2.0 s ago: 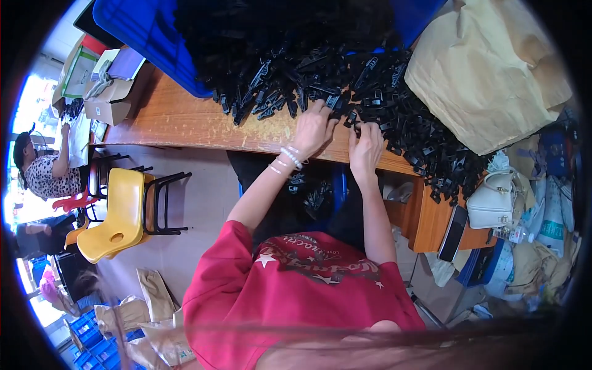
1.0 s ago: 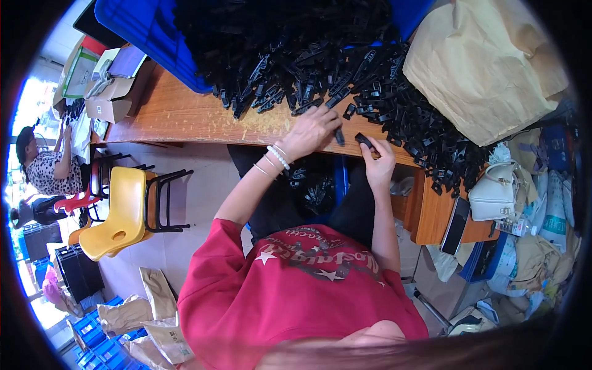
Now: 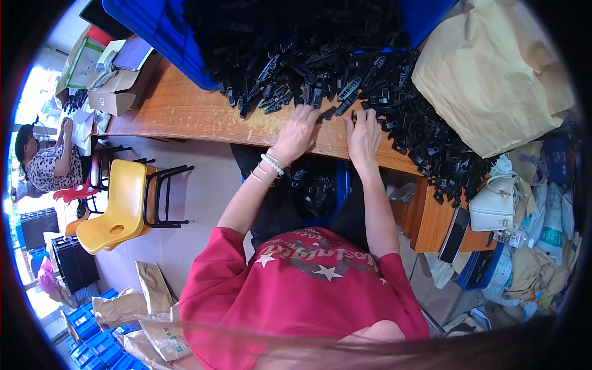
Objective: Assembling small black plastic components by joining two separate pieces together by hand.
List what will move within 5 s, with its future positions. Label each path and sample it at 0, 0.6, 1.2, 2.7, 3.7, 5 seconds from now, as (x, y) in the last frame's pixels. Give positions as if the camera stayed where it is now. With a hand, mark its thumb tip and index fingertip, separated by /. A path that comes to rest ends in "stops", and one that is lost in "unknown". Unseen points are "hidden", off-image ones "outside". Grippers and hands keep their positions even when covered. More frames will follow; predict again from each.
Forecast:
long black plastic piece: (327, 115) (333, 140) (328, 140) hidden hidden hidden
short black plastic clip: (354, 116) (348, 141) (336, 140) hidden hidden hidden
long black plastic piece: hidden (348, 107) (348, 107) (329, 139) hidden hidden
short black plastic clip: hidden (363, 120) (363, 120) (345, 140) hidden hidden
left hand: (316, 125)/(318, 113) (325, 143)/(326, 133) (329, 150)/(329, 136) (323, 145)/(323, 135) (323, 124)/(326, 97) (321, 129)/(321, 113)
right hand: (346, 119)/(358, 115) (352, 146)/(353, 136) (342, 146)/(340, 136) (349, 148)/(349, 138) (323, 35)/(329, 21) (372, 144)/(370, 129)

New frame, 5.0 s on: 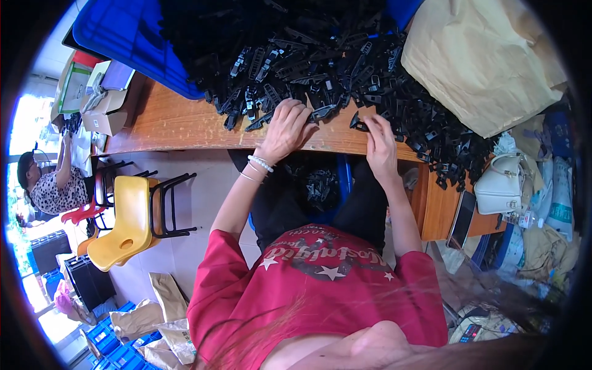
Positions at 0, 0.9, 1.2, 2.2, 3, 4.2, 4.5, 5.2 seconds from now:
long black plastic piece: (322, 114) (338, 141) (346, 144) hidden hidden hidden hidden hidden
short black plastic clip: (362, 126) (362, 133) (358, 142) hidden hidden hidden hidden hidden
short black plastic clip: hidden hidden hidden (345, 116) (364, 140) (341, 137) hidden hidden
short black plastic clip: hidden hidden hidden hidden hidden hidden (391, 136) (367, 131)
left hand: (313, 125)/(311, 109) (329, 141)/(339, 129) (337, 143)/(339, 133) (318, 116)/(321, 104) (322, 141)/(325, 131) (325, 144)/(329, 134) (329, 124)/(334, 111) (330, 143)/(331, 130)
right hand: (367, 134)/(364, 120) (369, 136)/(367, 126) (361, 147)/(364, 137) (343, 124)/(348, 113) (363, 142)/(367, 133) (346, 143)/(344, 134) (388, 142)/(389, 137) (366, 138)/(365, 126)

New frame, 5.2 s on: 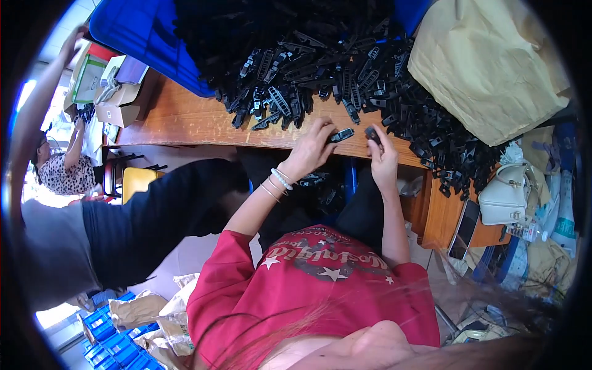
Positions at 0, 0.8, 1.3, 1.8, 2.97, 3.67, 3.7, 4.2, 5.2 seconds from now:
long black plastic piece: hidden hidden (339, 120) (340, 142) hidden hidden hidden hidden hidden
long black plastic piece: hidden hidden hidden hidden hidden (333, 131) (334, 131) (348, 138) hidden
short black plastic clip: hidden hidden hidden hidden hidden (364, 129) (366, 129) (363, 143) hidden
left hand: (334, 146)/(336, 133) (342, 142)/(339, 127) (337, 130)/(336, 119) (327, 144)/(332, 135) (311, 117)/(296, 112) (334, 131)/(336, 121) (334, 132)/(337, 122) (339, 139)/(341, 129) (331, 137)/(324, 132)
right hand: (371, 142)/(370, 130) (349, 158)/(345, 149) (378, 134)/(385, 123) (371, 130)/(380, 129) (358, 143)/(361, 132) (366, 133)/(370, 122) (368, 132)/(371, 123) (362, 149)/(365, 138) (361, 126)/(360, 118)

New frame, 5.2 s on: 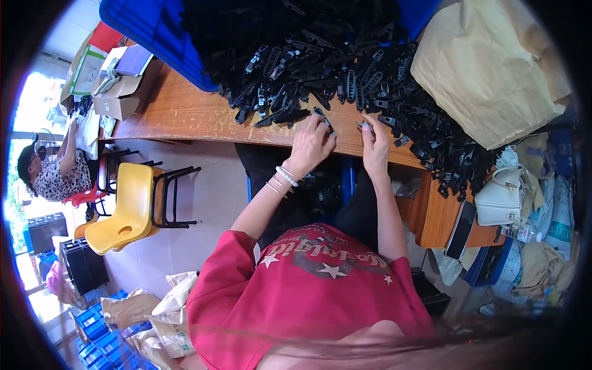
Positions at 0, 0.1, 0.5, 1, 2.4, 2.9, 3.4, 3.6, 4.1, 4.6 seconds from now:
long black plastic piece: (324, 121) (324, 126) (339, 139) (333, 138) hidden hidden hidden hidden hidden hidden
short black plastic clip: (364, 125) (364, 128) (353, 134) (350, 138) hidden hidden hidden hidden hidden hidden
long black plastic piece: hidden hidden hidden hidden (337, 126) (326, 136) (335, 143) (334, 144) (332, 144) hidden
short black plastic clip: hidden hidden hidden hidden (393, 139) (372, 136) (351, 145) (347, 146) (339, 145) hidden
left hand: (334, 137)/(327, 131) (333, 139)/(325, 134) (328, 143)/(331, 135) (325, 143)/(325, 134) (328, 132)/(330, 123) (335, 150)/(335, 137) (329, 150)/(330, 138) (329, 150)/(331, 140) (330, 150)/(333, 140) (339, 115)/(331, 99)
right hand: (364, 126)/(362, 118) (366, 128)/(363, 121) (356, 140)/(356, 130) (355, 143)/(353, 134) (389, 141)/(396, 135) (368, 140)/(371, 128) (353, 151)/(353, 141) (351, 151)/(352, 142) (344, 152)/(344, 142) (376, 134)/(383, 135)

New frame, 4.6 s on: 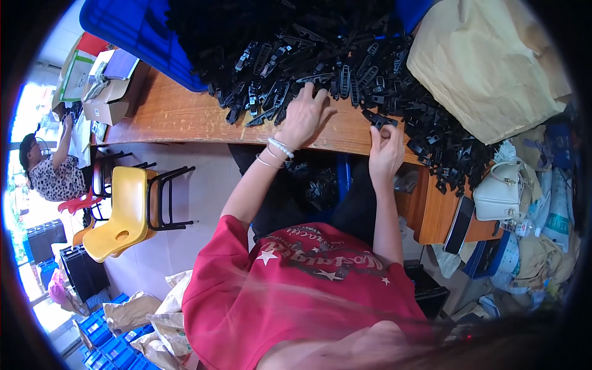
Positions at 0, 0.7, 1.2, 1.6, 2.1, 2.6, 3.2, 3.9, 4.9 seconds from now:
long black plastic piece: hidden (308, 111) (329, 136) (328, 138) hidden hidden hidden hidden hidden
short black plastic clip: (384, 132) (369, 125) (345, 139) (336, 139) hidden hidden hidden hidden hidden
long black plastic piece: hidden (325, 107) (325, 107) (325, 107) (324, 108) (332, 123) (337, 119) (332, 131) hidden
short black plastic clip: hidden hidden (360, 117) (360, 117) (353, 117) (351, 119) (360, 131) (346, 135) hidden
short black plastic clip: hidden hidden hidden hidden hidden hidden (367, 116) (367, 116) (361, 126)
left hand: (333, 110)/(325, 94) (305, 120)/(302, 113) (320, 139)/(321, 130) (323, 143)/(325, 134) (314, 106)/(321, 97) (322, 120)/(327, 117) (331, 124)/(323, 116) (325, 133)/(325, 124) (322, 125)/(319, 115)
right hand: (372, 129)/(379, 130) (364, 129)/(371, 120) (348, 144)/(348, 133) (339, 146)/(338, 134) (357, 120)/(357, 109) (347, 126)/(348, 116) (363, 138)/(362, 127) (350, 140)/(351, 131) (359, 128)/(365, 118)

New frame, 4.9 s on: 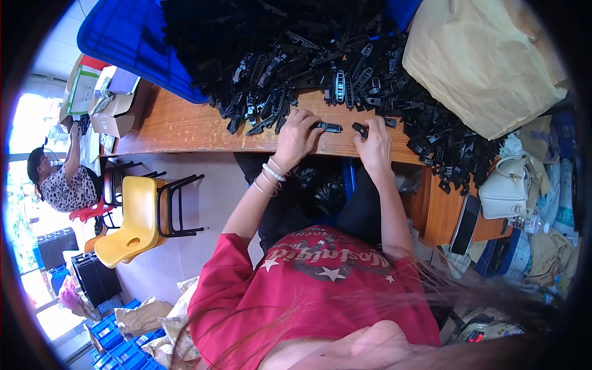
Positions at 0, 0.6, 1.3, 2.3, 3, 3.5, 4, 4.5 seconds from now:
short black plastic clip: hidden hidden hidden (351, 132) (358, 143) (348, 145) hidden hidden
short black plastic clip: hidden hidden hidden hidden hidden (350, 131) (346, 132) (372, 132)
left hand: (321, 130)/(318, 120) (322, 136)/(321, 126) (339, 101)/(339, 84) (336, 138)/(345, 123) (326, 147)/(325, 138) (325, 149)/(327, 138) (330, 136)/(338, 120) (350, 150)/(359, 142)
right hand: (359, 131)/(364, 120) (351, 140)/(353, 130) (373, 90)/(375, 78) (349, 135)/(351, 129) (360, 145)/(364, 137) (349, 151)/(349, 142) (340, 135)/(346, 123) (368, 139)/(373, 130)

